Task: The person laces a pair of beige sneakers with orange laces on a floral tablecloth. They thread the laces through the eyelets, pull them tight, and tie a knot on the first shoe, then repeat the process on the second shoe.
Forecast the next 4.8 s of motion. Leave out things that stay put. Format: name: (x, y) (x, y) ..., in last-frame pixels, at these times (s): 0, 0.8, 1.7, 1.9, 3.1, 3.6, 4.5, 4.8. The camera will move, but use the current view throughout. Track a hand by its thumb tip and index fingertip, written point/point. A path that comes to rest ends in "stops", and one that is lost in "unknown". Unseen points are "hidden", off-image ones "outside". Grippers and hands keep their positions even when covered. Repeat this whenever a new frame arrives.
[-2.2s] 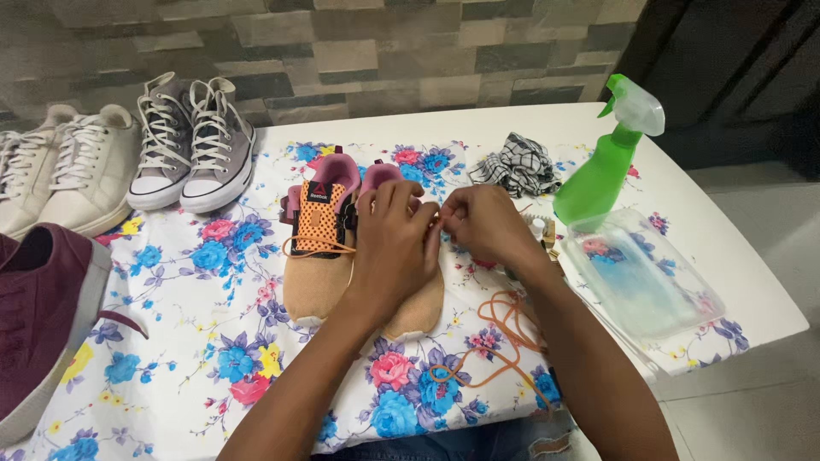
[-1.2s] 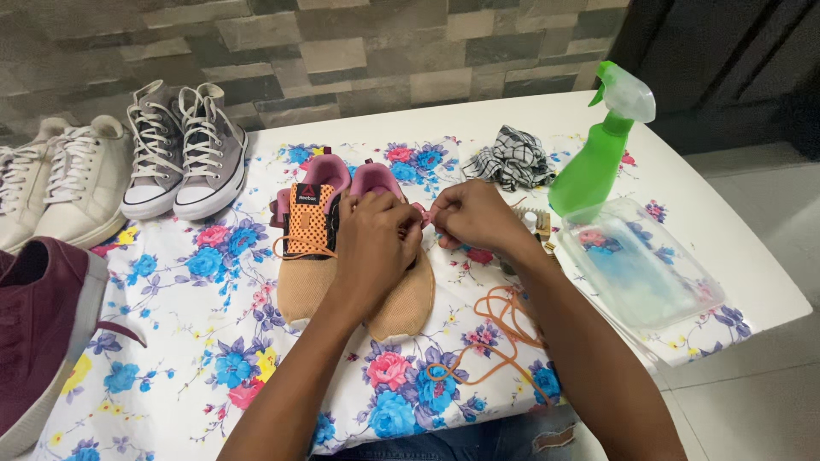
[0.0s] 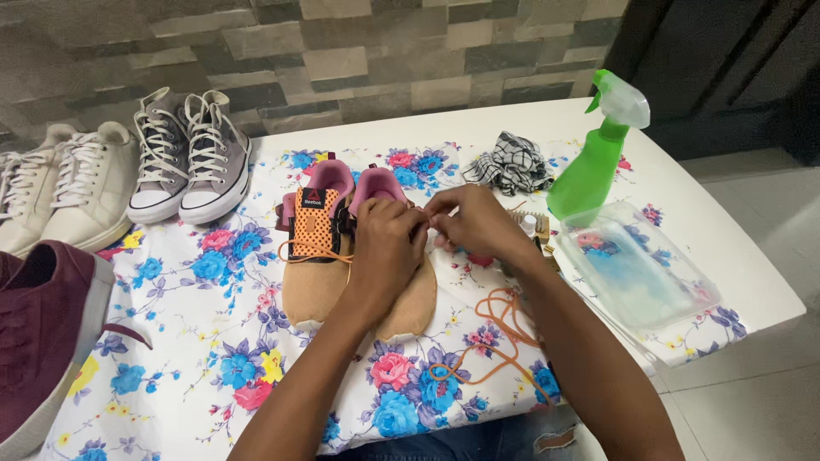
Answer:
orange shoelace: (427, 220) (439, 217) (420, 229) (426, 227) (408, 238) stops
left hand: (426, 227)/(425, 223) (434, 228)/(427, 215) (425, 234)/(417, 211) (425, 237)/(417, 218) (422, 270)/(410, 174) (366, 230)/(378, 226) (362, 212)/(378, 215) (369, 209)/(371, 207)
right hand: (438, 219)/(425, 224) (508, 178)/(509, 171) (431, 234)/(431, 230) (468, 217)/(466, 220) (443, 232)/(439, 235) (442, 235)/(437, 235) (442, 208)/(441, 212) (441, 221)/(438, 220)

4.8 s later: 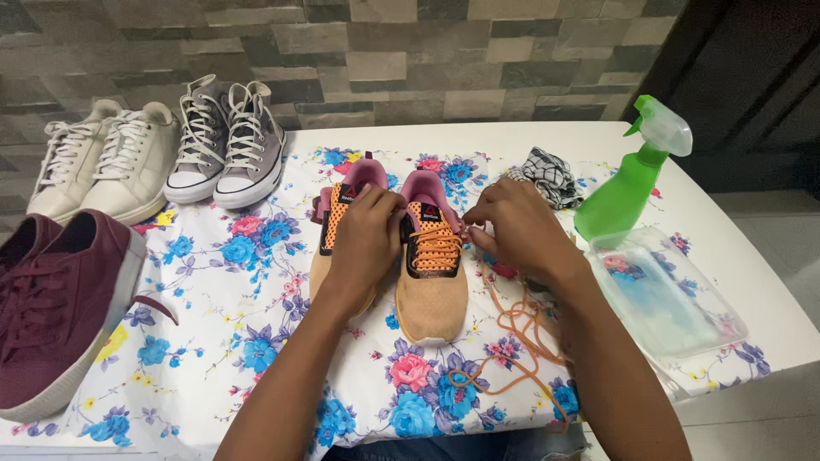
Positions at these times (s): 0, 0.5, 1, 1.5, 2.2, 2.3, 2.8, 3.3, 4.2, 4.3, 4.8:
beige sneaker with pink lining: (430, 260) (447, 260) (448, 262) (447, 262) (444, 263) (444, 263) (444, 263) (444, 263) (443, 261) (443, 261) (451, 262)
left hand: (402, 211)/(405, 209) (407, 224)/(422, 219) (414, 220)/(422, 232) (408, 228)/(416, 210) (414, 192)/(430, 184) (397, 192)/(415, 171) (413, 223)/(417, 194) (359, 176)/(407, 180) (426, 221)/(411, 221) (426, 224)/(412, 222) (421, 232)/(424, 227)
right hand: (472, 229)/(468, 228) (481, 214)/(484, 210) (482, 242)/(483, 245) (487, 245)/(494, 241) (449, 221)/(437, 186) (423, 237)/(409, 217) (407, 169)/(404, 172) (408, 171)/(391, 170) (452, 209)/(446, 208) (448, 216)/(442, 214) (437, 224)/(432, 220)

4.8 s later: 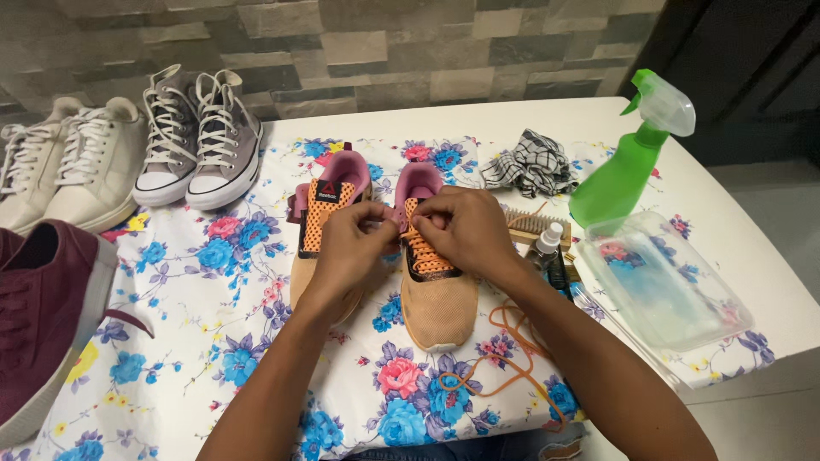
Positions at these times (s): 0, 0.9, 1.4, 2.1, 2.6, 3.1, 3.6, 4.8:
orange shoelace: (424, 248) (433, 248) (431, 246) (427, 244) (427, 245) (417, 228) (434, 236) (436, 236)
left hand: (403, 231)/(407, 224) (407, 239)/(403, 217) (407, 237)/(400, 217) (403, 227)/(402, 223) (401, 226)/(398, 223) (325, 198)/(327, 187) (397, 224)/(395, 218) (388, 230)/(388, 231)
right hand: (419, 222)/(414, 217) (424, 225)/(412, 217) (418, 220)/(404, 213) (425, 223)/(410, 216) (425, 221)/(415, 215) (404, 228)/(411, 209) (451, 239)/(440, 210) (478, 205)/(478, 211)

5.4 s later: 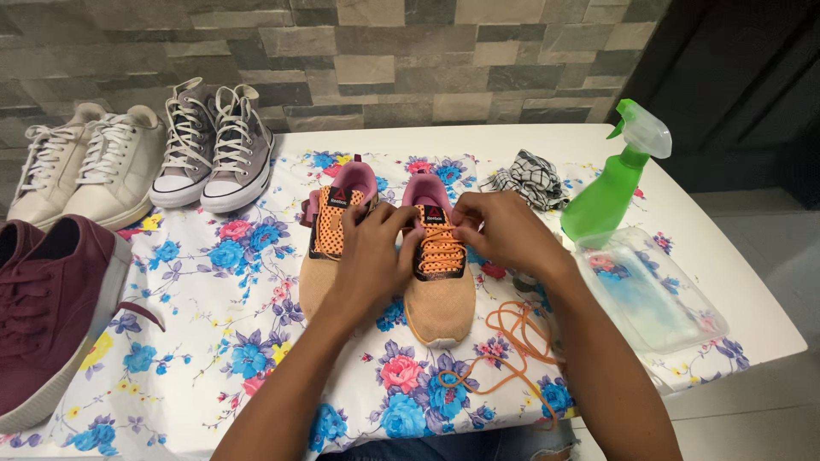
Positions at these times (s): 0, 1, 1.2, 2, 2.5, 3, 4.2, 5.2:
left hand: (420, 231)/(420, 214) (409, 228)/(444, 208) (421, 215)/(438, 205) (438, 188)/(451, 188) (422, 208)/(433, 204) (435, 221)/(432, 223) (440, 220)/(439, 224) (432, 224)/(436, 224)
right hand: (461, 231)/(455, 224) (446, 223)/(432, 203) (487, 191)/(480, 176) (486, 190)/(479, 187) (459, 224)/(454, 232) (463, 221)/(459, 228) (462, 226)/(451, 222) (450, 231)/(445, 218)

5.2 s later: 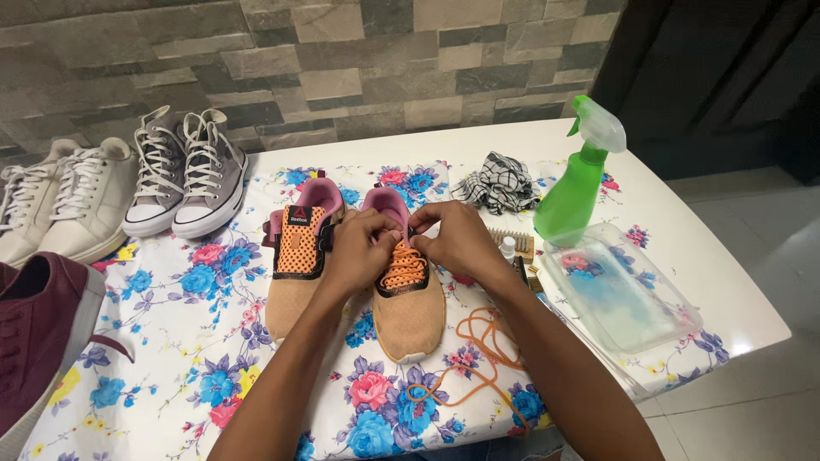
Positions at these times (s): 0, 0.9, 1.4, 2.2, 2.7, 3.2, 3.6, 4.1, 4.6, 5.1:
left hand: (397, 234)/(401, 234) (399, 233)/(395, 217) (385, 246)/(374, 236) (390, 202)/(399, 191) (408, 238)/(415, 232) (367, 210)/(378, 204) (368, 228)/(378, 228) (373, 229)/(378, 223) (378, 239)/(379, 226) (379, 240)/(377, 229)
right hand: (414, 240)/(409, 227) (444, 203)/(435, 210) (509, 161)/(507, 163) (431, 203)/(424, 189) (361, 189)/(332, 168) (402, 179)/(388, 168) (406, 167)/(395, 168) (398, 226)/(395, 223) (397, 226)/(388, 225) (395, 231)/(391, 230)

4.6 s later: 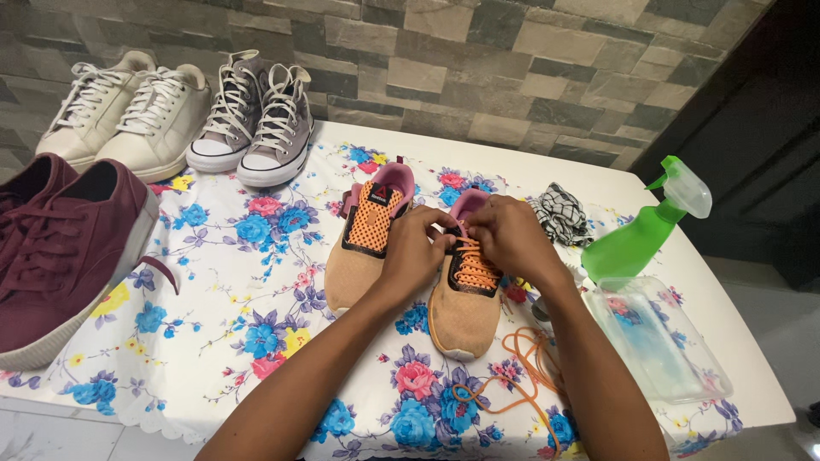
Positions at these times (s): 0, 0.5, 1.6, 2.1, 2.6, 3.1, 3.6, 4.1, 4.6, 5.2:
orange shoelace: (473, 261) (472, 263) (473, 265) (478, 262) (474, 263) (474, 260) (472, 252) (472, 247) (474, 253) (466, 243)
left hand: (451, 238)/(456, 225) (451, 239)/(454, 228) (455, 229)/(456, 227) (463, 237)/(460, 222) (450, 224)/(449, 229) (455, 226)/(453, 228) (424, 196)/(429, 202) (337, 144)/(347, 146) (441, 215)/(439, 219) (440, 222)/(431, 222)
right hand: (472, 230)/(461, 227) (465, 234)/(460, 232) (470, 230)/(465, 230) (473, 236)/(465, 235) (472, 230)/(460, 214) (474, 234)/(466, 230) (461, 242)/(461, 230) (483, 258)/(473, 220) (515, 243)/(498, 243) (496, 254)/(485, 231)

